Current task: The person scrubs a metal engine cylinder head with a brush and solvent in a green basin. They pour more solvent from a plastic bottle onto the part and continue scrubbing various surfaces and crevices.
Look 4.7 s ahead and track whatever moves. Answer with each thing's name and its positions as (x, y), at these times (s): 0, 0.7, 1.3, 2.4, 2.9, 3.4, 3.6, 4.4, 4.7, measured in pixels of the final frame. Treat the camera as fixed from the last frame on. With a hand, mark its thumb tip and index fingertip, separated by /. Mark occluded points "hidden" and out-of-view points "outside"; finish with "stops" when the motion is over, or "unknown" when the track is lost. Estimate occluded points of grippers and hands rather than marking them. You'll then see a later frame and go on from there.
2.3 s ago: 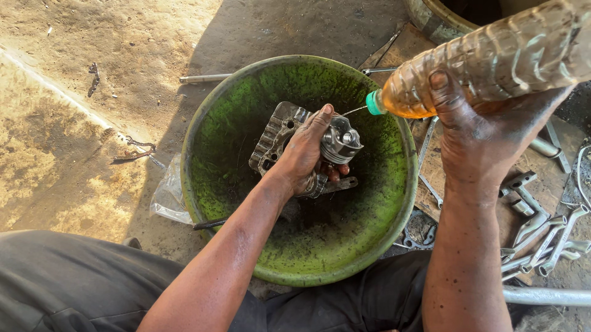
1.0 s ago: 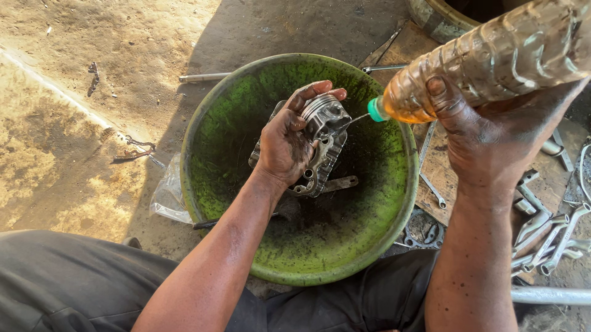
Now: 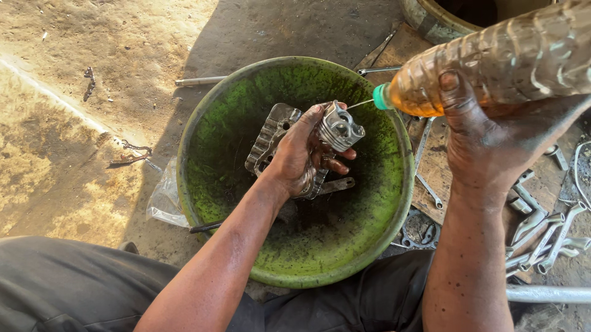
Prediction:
silver engine piston: (340, 128) (332, 116) (334, 117) (338, 138) (336, 132) (331, 124) (334, 123) (319, 98) (255, 103)
plastic solvent bottle with green cap: (488, 65) (484, 67) (483, 66) (488, 63) (481, 65) (480, 68) (475, 68) (507, 104) (497, 142)
left hand: (314, 108)/(343, 105) (311, 103)/(323, 98) (323, 112)/(316, 103) (320, 152)/(343, 113) (316, 141)/(342, 105) (314, 138)/(331, 96) (316, 140)/(330, 95) (315, 110)/(302, 97) (252, 127)/(262, 73)
right hand: (447, 103)/(559, 59) (441, 100)/(534, 50) (438, 103)/(545, 52) (451, 97)/(541, 51) (437, 102)/(540, 48) (433, 106)/(537, 43) (426, 109)/(529, 47) (545, 88)/(500, 96) (463, 155)/(497, 158)

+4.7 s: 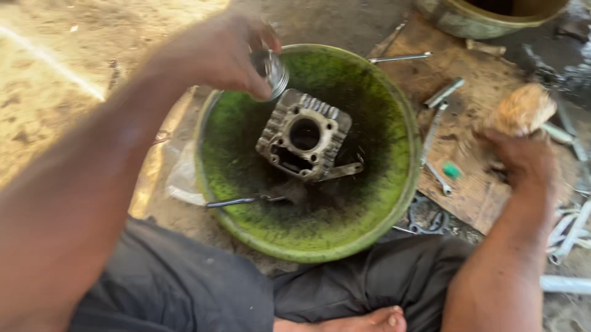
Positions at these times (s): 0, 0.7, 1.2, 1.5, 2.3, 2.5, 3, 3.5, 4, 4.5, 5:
plastic solvent bottle with green cap: (517, 118) (469, 178) (475, 183) (458, 186) (439, 179) stops
finned metal engine cylinder: (303, 136) (303, 136) (303, 136) (315, 133) (316, 132) (309, 119) (306, 126) (317, 137) (318, 147) (320, 140) (313, 147)
dark scraper with long thin handle: (257, 198) (257, 198) (257, 198) (257, 198) (268, 198) (268, 206) (333, 171) (392, 120) (356, 119) (368, 107) (328, 141)
brush with flat holed handle: (344, 171) (344, 171) (344, 171) (344, 171) (344, 171) (344, 171) (335, 175) (378, 120) (339, 106) (358, 119) (342, 122)
left hand: (269, 96)/(280, 44) (61, 132)/(23, 81) (228, 130)/(226, 83) (310, 155)/(300, 90) (293, 106)/(288, 132) (287, 87)/(268, 114) (288, 93)/(268, 121) (309, 105)/(302, 100) (316, 111)/(311, 101) (312, 108)/(306, 99) (313, 109)/(310, 98)
right hand: (482, 134)/(519, 139) (466, 174)/(472, 176) (468, 179)/(489, 177) (446, 184)/(465, 187) (288, 194)/(272, 178) (289, 209)/(268, 192) (365, 176)/(343, 161) (363, 118)/(366, 107) (343, 125)/(349, 117) (353, 129)/(357, 121) (331, 133)/(332, 112)

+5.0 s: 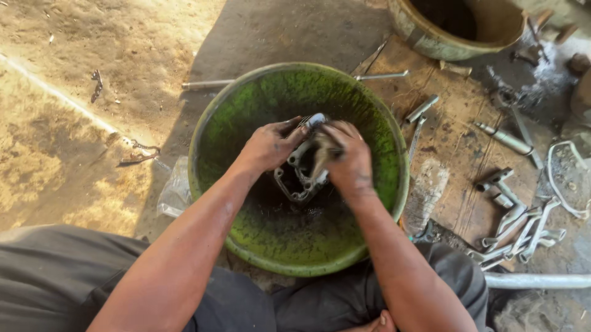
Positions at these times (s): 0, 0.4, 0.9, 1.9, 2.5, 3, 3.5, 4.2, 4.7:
finned metal engine cylinder: (305, 161) (308, 162) (312, 154) (309, 154) (305, 158) (306, 153) (304, 157) (298, 146) (300, 150)
dark scraper with long thin handle: (323, 157) (312, 163) (330, 148) (309, 193) (311, 183) (318, 189) (302, 186) (317, 234) (295, 203)
brush with flat holed handle: (329, 136) (327, 119) (353, 130) (337, 136) (352, 135) (347, 133) (345, 137) (335, 184) (360, 167)
left hand: (306, 126)/(301, 114) (306, 124)/(300, 119) (301, 119)/(299, 117) (300, 117)/(298, 125) (297, 120)/(300, 122) (294, 118)/(303, 120) (295, 116)/(301, 123) (288, 114)/(282, 116) (285, 112)/(286, 113)
right hand: (323, 148)/(324, 128) (319, 149)/(322, 124) (341, 142)/(338, 117) (314, 169)/(307, 140) (338, 140)/(317, 132) (324, 136)/(313, 132) (306, 159)/(308, 136) (337, 202)/(336, 181) (361, 192)/(358, 186)

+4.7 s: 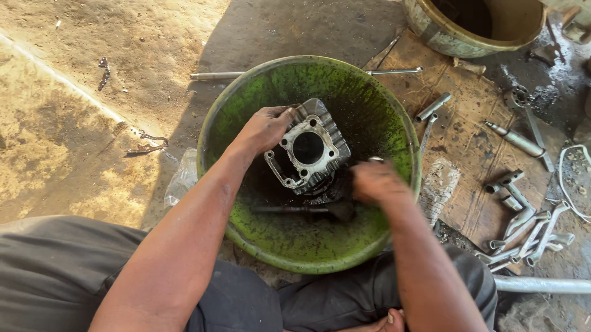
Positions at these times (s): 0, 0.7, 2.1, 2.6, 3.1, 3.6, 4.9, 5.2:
brush with flat holed handle: (365, 166) (360, 123) (330, 141) (329, 139) (328, 134) (328, 141) (330, 121) (328, 125)
left hand: (292, 109)/(293, 110) (319, 135)/(317, 116) (323, 145)/(320, 114) (322, 147)/(320, 115) (320, 145)/(321, 114) (319, 139)/(318, 105) (326, 139)/(320, 105) (324, 140)/(320, 104)
right hand: (365, 190)/(362, 185) (357, 127)/(357, 123) (335, 148)/(336, 131) (334, 145)/(333, 130) (332, 142)/(331, 128) (331, 147)/(332, 130) (333, 132)/(330, 114) (332, 135)/(329, 116)

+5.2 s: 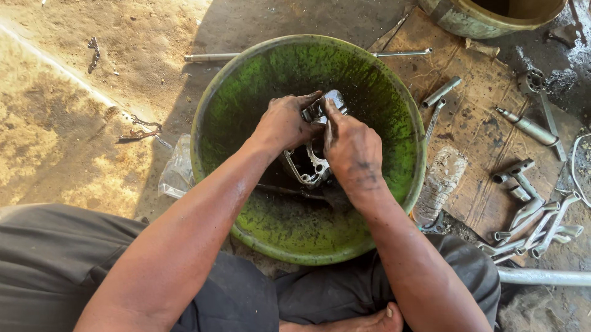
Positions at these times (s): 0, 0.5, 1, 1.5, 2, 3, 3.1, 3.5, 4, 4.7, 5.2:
brush with flat holed handle: (327, 115) (329, 111) (328, 126) (323, 127) (343, 111) (351, 113) (351, 115) (354, 120) (350, 116) (349, 119) (360, 108)
left hand: (323, 131)/(319, 93) (323, 139)/(320, 103) (322, 139)/(323, 99) (321, 140)/(322, 101) (320, 143)/(323, 101) (321, 146)/(324, 109) (320, 148)/(325, 107) (322, 145)/(323, 104) (321, 142)/(325, 104) (320, 141)/(322, 103) (325, 145)/(321, 105)
right hand: (331, 127)/(328, 105) (334, 123)/(328, 99) (330, 136)/(322, 113) (329, 137)/(320, 118) (341, 116)/(336, 100) (336, 117)/(335, 105) (339, 122)/(336, 107) (337, 126)/(335, 116) (332, 122)/(333, 111) (331, 124)/(330, 113) (348, 128)/(333, 113)

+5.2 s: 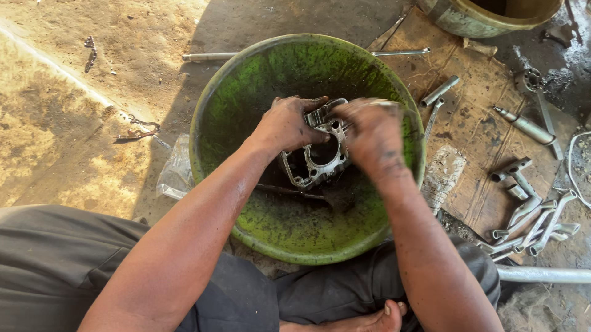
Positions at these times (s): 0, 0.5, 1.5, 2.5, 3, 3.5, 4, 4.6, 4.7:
plastic solvent bottle with green cap: (440, 178) (440, 178) (440, 178) (440, 178) (440, 178) (440, 178) (469, 184) (495, 205) (504, 215)
finned metal engine cylinder: (316, 145) (318, 144) (300, 137) (303, 142) (307, 146) (310, 144) (322, 144) stops
brush with flat holed handle: (360, 107) (369, 105) (370, 129) (352, 184) stops
left hand: (325, 144)/(321, 103) (322, 140)/(322, 97) (283, 115)/(274, 102) (281, 107)/(278, 109) (282, 121)/(279, 116) (299, 105)/(285, 102) (315, 109)/(307, 108) (316, 109)/(305, 104) (322, 105)/(299, 99)
right hand: (349, 127)/(334, 111) (352, 121)/(335, 108) (348, 153)/(360, 119) (329, 115)/(332, 93) (334, 115)/(337, 110) (440, 139)/(464, 138) (439, 182)/(462, 160) (480, 187)/(468, 193) (485, 201)/(479, 202)

